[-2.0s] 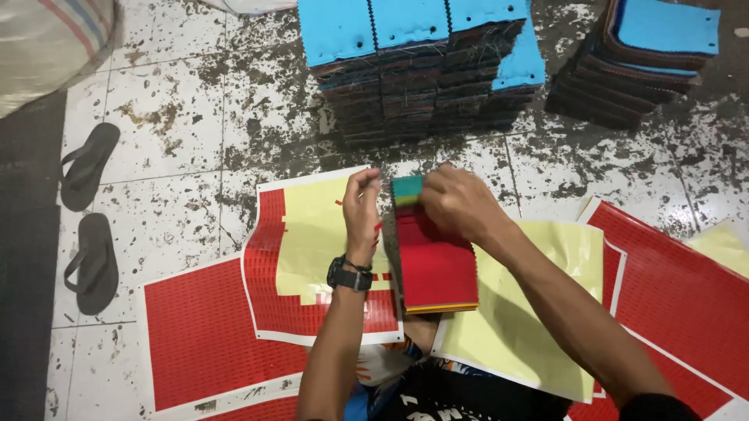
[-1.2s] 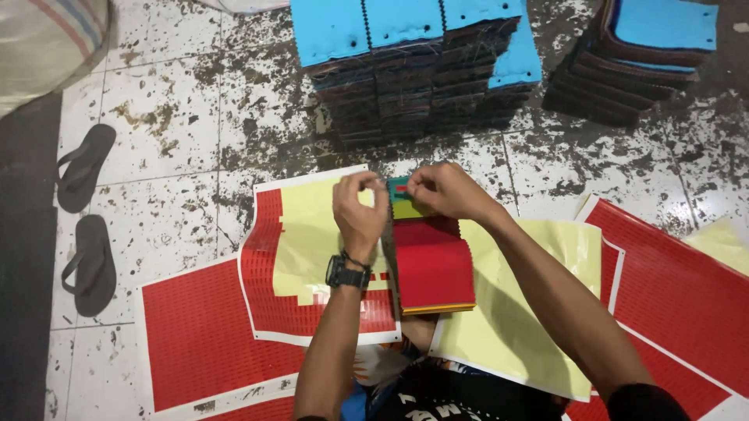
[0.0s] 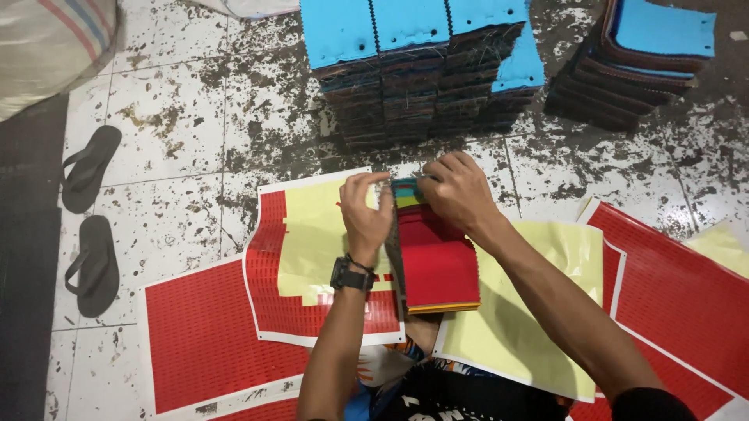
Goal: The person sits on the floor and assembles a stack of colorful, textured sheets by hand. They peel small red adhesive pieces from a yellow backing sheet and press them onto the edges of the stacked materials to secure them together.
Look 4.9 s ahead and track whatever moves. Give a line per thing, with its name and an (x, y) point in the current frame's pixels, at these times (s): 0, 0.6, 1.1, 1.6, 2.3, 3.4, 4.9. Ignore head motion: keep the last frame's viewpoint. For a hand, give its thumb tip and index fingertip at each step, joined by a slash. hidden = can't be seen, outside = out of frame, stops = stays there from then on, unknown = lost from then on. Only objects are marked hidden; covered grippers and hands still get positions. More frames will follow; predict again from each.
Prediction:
left hand: (385, 193)/(390, 176) (390, 150)/(407, 141) (381, 154)/(384, 152) (396, 208)/(393, 202) (390, 209)/(400, 193) (386, 141)/(389, 134) (397, 210)/(404, 193)
right hand: (420, 179)/(427, 187) (412, 211)/(405, 206) (415, 207)/(412, 207) (411, 191)/(414, 193) (422, 187)/(419, 169) (417, 206)/(412, 203) (425, 182)/(428, 185)

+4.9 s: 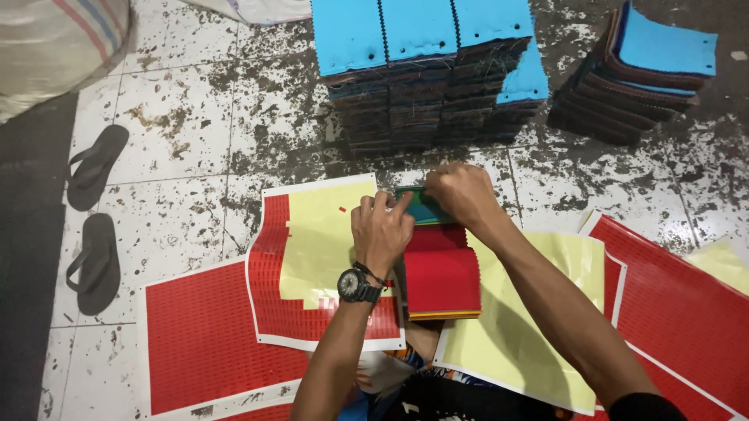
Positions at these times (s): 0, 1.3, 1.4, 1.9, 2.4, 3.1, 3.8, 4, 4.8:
left hand: (402, 214)/(409, 198) (393, 191)/(404, 203) (393, 190)/(403, 203) (388, 189)/(404, 194) (411, 215)/(414, 202) (437, 273)/(431, 230) (385, 256)/(384, 226) (412, 250)/(403, 215) (372, 328)/(354, 296)
right hand: (430, 188)/(433, 191) (429, 224)/(421, 187) (439, 244)/(419, 187) (431, 204)/(427, 187) (467, 296)/(450, 273) (439, 316)/(438, 300) (469, 243)/(460, 215) (496, 244)/(486, 210) (414, 324)/(412, 296)

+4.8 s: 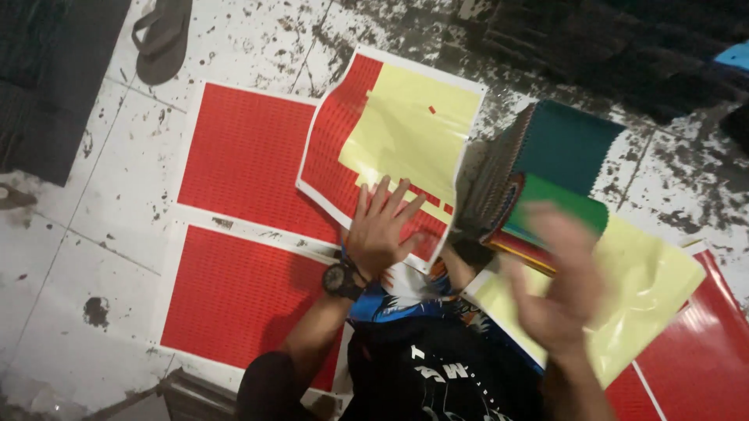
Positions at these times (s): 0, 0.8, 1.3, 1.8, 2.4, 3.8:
yellow backing sheet partly covered with red stickers: (392, 156) (370, 157) (371, 152) (372, 149) (380, 144) (390, 136)
left hand: (424, 234)/(424, 194) (410, 232)/(415, 208) (404, 229)/(409, 204) (396, 224)/(406, 202) (410, 219)/(405, 209) (415, 225)/(421, 178)
right hand: (509, 250)/(544, 220) (416, 231)/(421, 216) (412, 227)/(418, 213) (407, 222)/(412, 212) (418, 235)/(415, 209) (416, 218)/(420, 210)

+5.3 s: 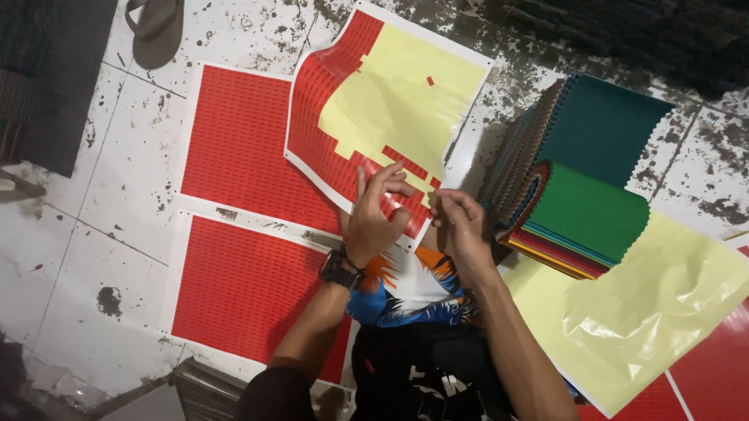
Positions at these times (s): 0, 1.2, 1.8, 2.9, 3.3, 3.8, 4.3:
left hand: (403, 211)/(404, 165) (408, 216)/(409, 170) (408, 222)/(410, 171) (415, 217)/(406, 170) (407, 208)/(396, 167) (419, 220)/(416, 172) (412, 210)/(380, 158)
right hand: (443, 199)/(436, 191) (429, 214)/(434, 212) (424, 217)/(429, 216) (435, 219)/(426, 208) (411, 204)/(418, 192) (416, 209)/(421, 203) (418, 226)/(414, 199)

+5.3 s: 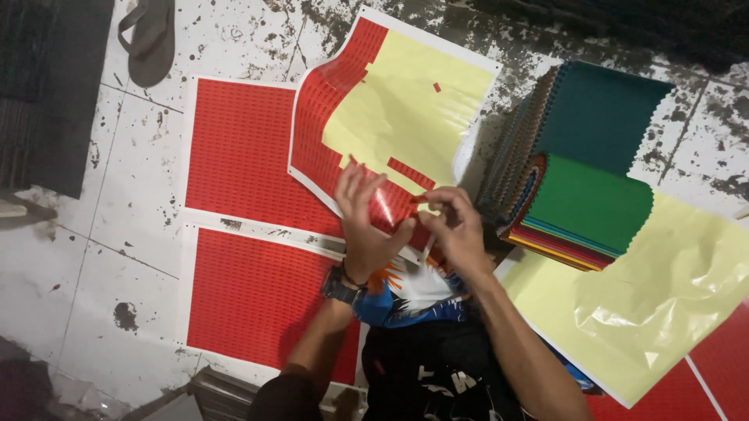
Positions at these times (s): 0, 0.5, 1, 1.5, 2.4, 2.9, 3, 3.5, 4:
small red sticker: hidden hidden hidden hidden hidden (505, 153) (580, 154) (656, 135) (577, 81)
small red sticker: hidden hidden hidden hidden hidden (503, 113) (578, 102) hidden hidden
left hand: (414, 215)/(389, 176) (406, 203)/(393, 169) (404, 206)/(393, 167) (379, 185)/(344, 158) (361, 181)/(336, 154) (453, 162)/(499, 148) (530, 146)/(569, 153) (640, 110)/(640, 111) (553, 109)/(554, 98)
right hand: (420, 213)/(425, 202) (415, 207)/(421, 195) (412, 206)/(413, 203) (406, 206)/(422, 186) (397, 229)/(407, 218) (524, 212)/(545, 186) (604, 182)/(617, 161) (671, 144)/(662, 138) (585, 93)/(576, 91)

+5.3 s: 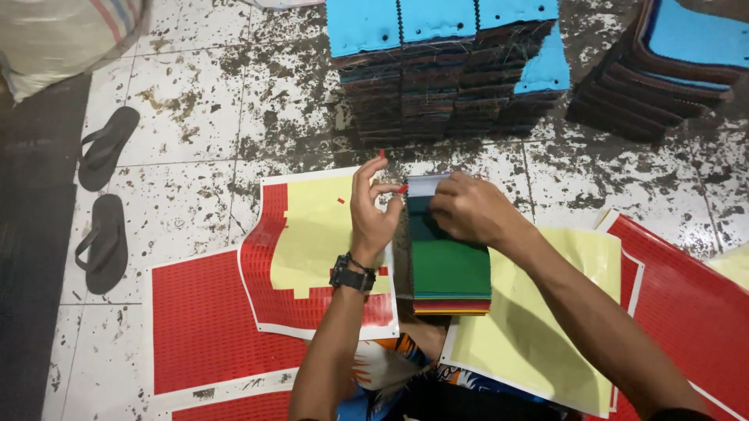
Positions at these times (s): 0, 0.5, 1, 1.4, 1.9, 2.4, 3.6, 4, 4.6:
small red sticker: (383, 153) (413, 180) (418, 186) (417, 185) (416, 184) hidden hidden hidden hidden
small red sticker: (403, 188) (408, 203) hidden hidden hidden (408, 196) (418, 186) stops
left hand: (393, 200)/(384, 160) (403, 209)/(402, 161) (400, 203)/(401, 175) (394, 204)/(410, 190) (386, 201)/(401, 180) (390, 202)/(404, 168) (412, 203)/(408, 200) (411, 205)/(413, 194) (408, 207)/(411, 191)
right hand: (432, 207)/(437, 205) (423, 188)/(417, 177) (427, 192)/(423, 190) (424, 189)/(422, 188) (430, 184)/(432, 181) (424, 205)/(421, 197) (424, 188)/(425, 190) (422, 188)/(425, 190) (433, 181)/(436, 184)

